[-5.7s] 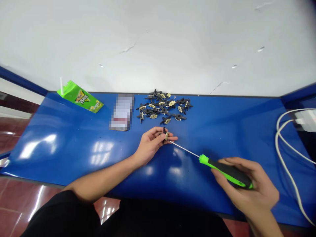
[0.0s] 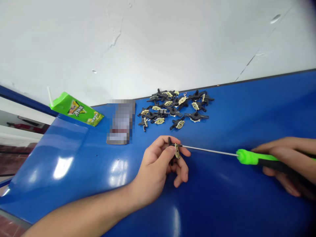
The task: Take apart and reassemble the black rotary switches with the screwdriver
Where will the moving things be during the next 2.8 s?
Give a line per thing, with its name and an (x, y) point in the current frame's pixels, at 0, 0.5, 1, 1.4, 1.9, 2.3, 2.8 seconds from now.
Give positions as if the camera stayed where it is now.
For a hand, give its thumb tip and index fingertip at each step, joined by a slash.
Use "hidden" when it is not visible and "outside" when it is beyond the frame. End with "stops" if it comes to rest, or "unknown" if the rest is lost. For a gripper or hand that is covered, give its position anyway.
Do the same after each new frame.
black rotary switch body: (173, 151) (171, 149) (193, 186) (207, 199) (202, 194) (187, 183) (199, 194)
cream switch contact plate: (177, 151) (174, 149) (200, 186) (214, 203) (223, 187) (224, 168) (217, 167)
left hand: (180, 142)/(180, 146) (173, 142)/(176, 144) (206, 174)/(206, 178) (222, 189)/(218, 177) (206, 179)/(210, 177) (186, 169)/(196, 168) (197, 176)/(207, 168)

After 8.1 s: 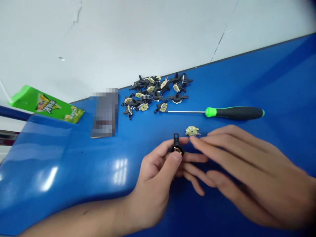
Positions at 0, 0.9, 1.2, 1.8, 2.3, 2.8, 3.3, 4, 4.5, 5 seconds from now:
black rotary switch body: (177, 149) (159, 129) (161, 130) (165, 131) stops
cream switch contact plate: (192, 131) (193, 124) (176, 115) (175, 127) (171, 132) (173, 129) (171, 133) (173, 132) (171, 132) (170, 134)
left hand: (185, 147)/(194, 143) (172, 129)/(170, 124) (175, 129)/(173, 125) (174, 131)/(182, 128) (176, 138)/(185, 120) (176, 132)/(186, 125) (179, 133)/(186, 126) (178, 136)/(186, 129) stops
right hand: (206, 162)/(189, 145) (188, 126)/(194, 127) (174, 114)/(175, 114) (174, 128)/(179, 126) (170, 131)/(171, 130) (172, 126)/(175, 124) (171, 131)/(173, 128) (174, 129)/(174, 126) (170, 132)/(172, 128) (170, 132)/(171, 131)

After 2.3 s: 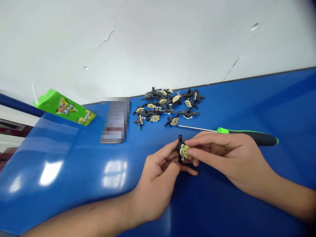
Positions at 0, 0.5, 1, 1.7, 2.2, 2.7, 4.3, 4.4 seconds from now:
black rotary switch body: (180, 148) (180, 148) (180, 148) (180, 148) (180, 148) (179, 149) (188, 163) (188, 163)
cream switch contact plate: (185, 151) (187, 149) (184, 152) (184, 149) (183, 150) (182, 152) (191, 166) (194, 167)
left hand: (188, 156)/(200, 142) (189, 151)/(199, 145) (192, 152)/(198, 145) (191, 154)/(198, 148) (190, 154)/(197, 148) (193, 155)/(198, 149) (196, 170)/(202, 161) (197, 170)/(201, 159)
right hand: (186, 152)/(183, 147) (187, 146)/(188, 142) (185, 150)/(185, 146) (186, 147)/(185, 142) (183, 150)/(184, 145) (183, 150)/(183, 148) unknown

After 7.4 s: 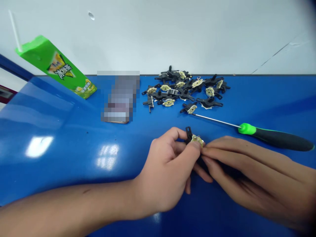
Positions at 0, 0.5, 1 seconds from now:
right hand: (213, 157)/(196, 155) (207, 154)/(203, 156) (204, 154)/(199, 155)

